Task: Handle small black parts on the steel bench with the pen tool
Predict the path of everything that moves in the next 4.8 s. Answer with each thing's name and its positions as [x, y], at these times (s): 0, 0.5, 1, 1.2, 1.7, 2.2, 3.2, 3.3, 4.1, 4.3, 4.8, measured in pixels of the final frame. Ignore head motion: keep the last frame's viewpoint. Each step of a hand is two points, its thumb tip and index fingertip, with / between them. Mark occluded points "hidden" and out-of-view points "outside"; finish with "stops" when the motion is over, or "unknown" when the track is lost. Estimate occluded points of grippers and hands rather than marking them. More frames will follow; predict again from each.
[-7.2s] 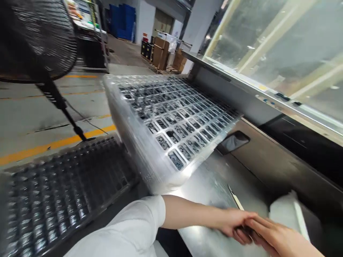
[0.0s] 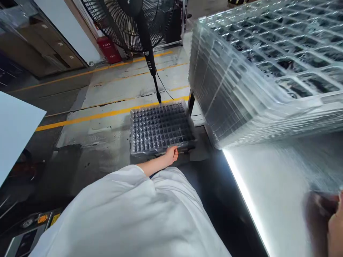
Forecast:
left hand: [182, 145]/[180, 151] [174, 129]/[177, 133] [175, 129]/[179, 131] [183, 134]/[185, 136] [301, 226]/[294, 227] outside outside outside outside outside outside

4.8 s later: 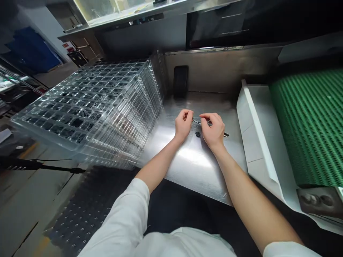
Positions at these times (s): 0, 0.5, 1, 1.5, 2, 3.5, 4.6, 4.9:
right hand: [204, 119]/[200, 118] [203, 123]/[199, 122] [202, 131]/[196, 129] [207, 127]/[201, 126] [207, 127]/[202, 125] [204, 128]/[199, 126] stops

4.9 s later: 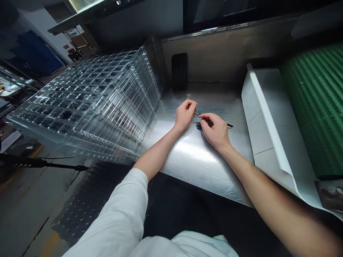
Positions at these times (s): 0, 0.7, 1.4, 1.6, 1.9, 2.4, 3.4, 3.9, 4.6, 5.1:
pen-shaped trimming knife: [211, 120] [211, 120] [211, 120] [211, 120] [211, 120] [211, 120] [211, 119] [221, 108] [214, 119] [212, 121]
small black plastic part: [189, 106] [189, 107] [188, 108] [188, 108] [188, 109] [189, 109] [201, 108] [198, 108] [202, 108] [202, 109]
left hand: [195, 102]/[196, 106] [197, 102]/[197, 106] [195, 104]/[197, 107] [195, 103]/[196, 107] [196, 104]/[197, 108] [197, 104]/[198, 108] [202, 100]/[204, 104] [198, 101]/[202, 104] [203, 102]/[205, 105] [203, 103]/[204, 106]
right hand: [202, 121]/[198, 118] [204, 119]/[200, 117] [209, 118]/[204, 116] [208, 119]/[203, 117] [208, 120]/[202, 117] [208, 119]/[203, 116] [211, 119]/[212, 115] [217, 111]/[219, 109] [209, 112]/[212, 123] [207, 114]/[213, 125]

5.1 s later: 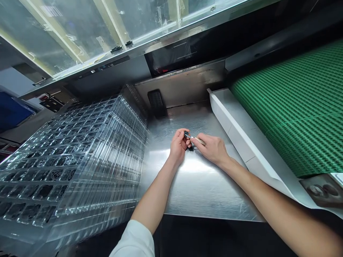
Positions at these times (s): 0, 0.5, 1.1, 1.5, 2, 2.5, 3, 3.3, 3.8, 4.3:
pen-shaped trimming knife: [199, 141] [199, 141] [198, 142] [197, 142] [205, 139] [194, 147] [207, 137] stops
small black plastic part: [186, 134] [186, 135] [186, 134] [186, 134] [179, 133] [171, 137] [182, 142] [189, 146] [189, 150] [187, 149]
small black plastic part: [191, 148] [191, 148] [191, 148] [191, 148] [191, 148] [191, 148] [195, 138] stops
left hand: [185, 129]/[187, 131] [185, 128]/[187, 131] [184, 129]/[186, 132] [184, 129]/[186, 132] [177, 127]/[181, 130] [167, 126]/[171, 132] [186, 131]/[187, 135] [194, 133]/[196, 136] [198, 137]/[199, 132] [196, 137]/[198, 132]
right hand: [192, 138]/[201, 145] [192, 139]/[201, 145] [193, 139]/[202, 146] [193, 139]/[202, 146] [196, 135]/[201, 141] [190, 149]/[192, 147] [195, 136]/[196, 136] [197, 135]/[197, 134] stops

